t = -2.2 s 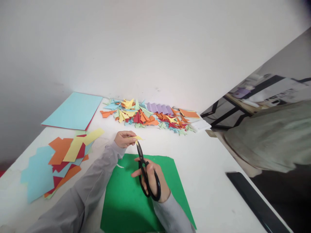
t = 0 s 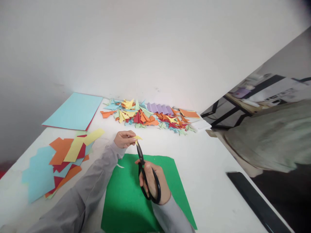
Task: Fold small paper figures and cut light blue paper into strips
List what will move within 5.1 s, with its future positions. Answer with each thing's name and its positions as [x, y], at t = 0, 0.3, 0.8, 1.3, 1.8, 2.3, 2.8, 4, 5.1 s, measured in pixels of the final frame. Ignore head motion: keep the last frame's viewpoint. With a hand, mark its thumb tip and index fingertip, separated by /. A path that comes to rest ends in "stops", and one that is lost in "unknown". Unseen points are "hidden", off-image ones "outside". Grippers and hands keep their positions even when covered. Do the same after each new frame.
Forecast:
black scissors: [145, 172] [145, 172] [144, 172] [144, 172] [172, 163] [186, 152] [191, 157] stops
small yellow folded paper figure: [137, 138] [137, 138] [137, 138] [135, 136] [133, 134] [130, 133] [134, 137] [136, 138] [138, 141]
left hand: [136, 140]/[134, 136] [136, 141]/[135, 136] [136, 140]/[135, 136] [135, 138]/[133, 135] [130, 134]/[130, 131] [130, 131]/[129, 131] [133, 134]/[133, 133] [140, 141]/[137, 136] [140, 143]/[139, 141]
right hand: [144, 161]/[134, 163] [144, 160]/[134, 163] [143, 161]/[134, 164] [143, 162]/[134, 163] [165, 156]/[170, 156] [188, 153]/[189, 152] [137, 138]/[135, 134] [139, 139]/[138, 139] [143, 140]/[144, 141]

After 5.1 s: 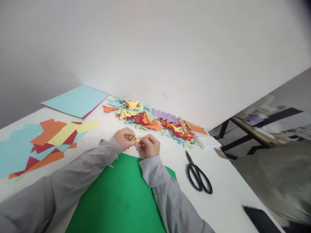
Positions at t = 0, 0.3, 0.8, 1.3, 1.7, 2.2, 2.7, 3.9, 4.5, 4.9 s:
right hand: [141, 139]/[142, 141] [148, 135]/[147, 143] [138, 139]/[138, 141] [140, 138]/[143, 144] [138, 139]/[139, 141] stops

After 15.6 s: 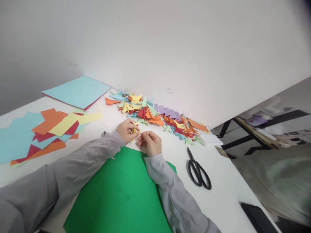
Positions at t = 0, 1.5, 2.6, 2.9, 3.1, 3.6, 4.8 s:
left hand: [139, 132]/[140, 131] [139, 123]/[139, 112] [142, 130]/[138, 129] [139, 128]/[139, 124] [137, 125]/[136, 125] [139, 128]/[134, 132] [141, 136]/[139, 134]

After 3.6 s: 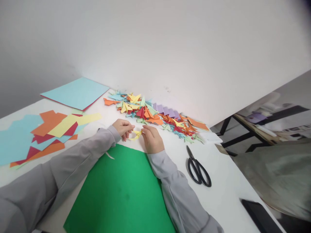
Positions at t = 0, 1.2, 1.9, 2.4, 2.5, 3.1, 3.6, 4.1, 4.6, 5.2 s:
small yellow folded paper figure: [138, 133] [137, 134] [136, 130] [134, 131] [134, 131] [134, 131] [132, 131] [130, 136] stops
left hand: [138, 127]/[132, 131] [140, 135]/[138, 134] [139, 134]/[137, 125] [137, 134]/[140, 131] [138, 134]/[139, 130] [141, 135]/[140, 131] [140, 137]/[139, 133] [136, 139]/[136, 135] [137, 135]/[135, 133] [137, 133]/[136, 132]
right hand: [143, 132]/[139, 130] [142, 133]/[138, 130] [140, 136]/[136, 133] [140, 137]/[137, 133] [140, 136]/[138, 131] [140, 136]/[139, 135] [138, 135]/[138, 136] [136, 135]/[138, 136] stops

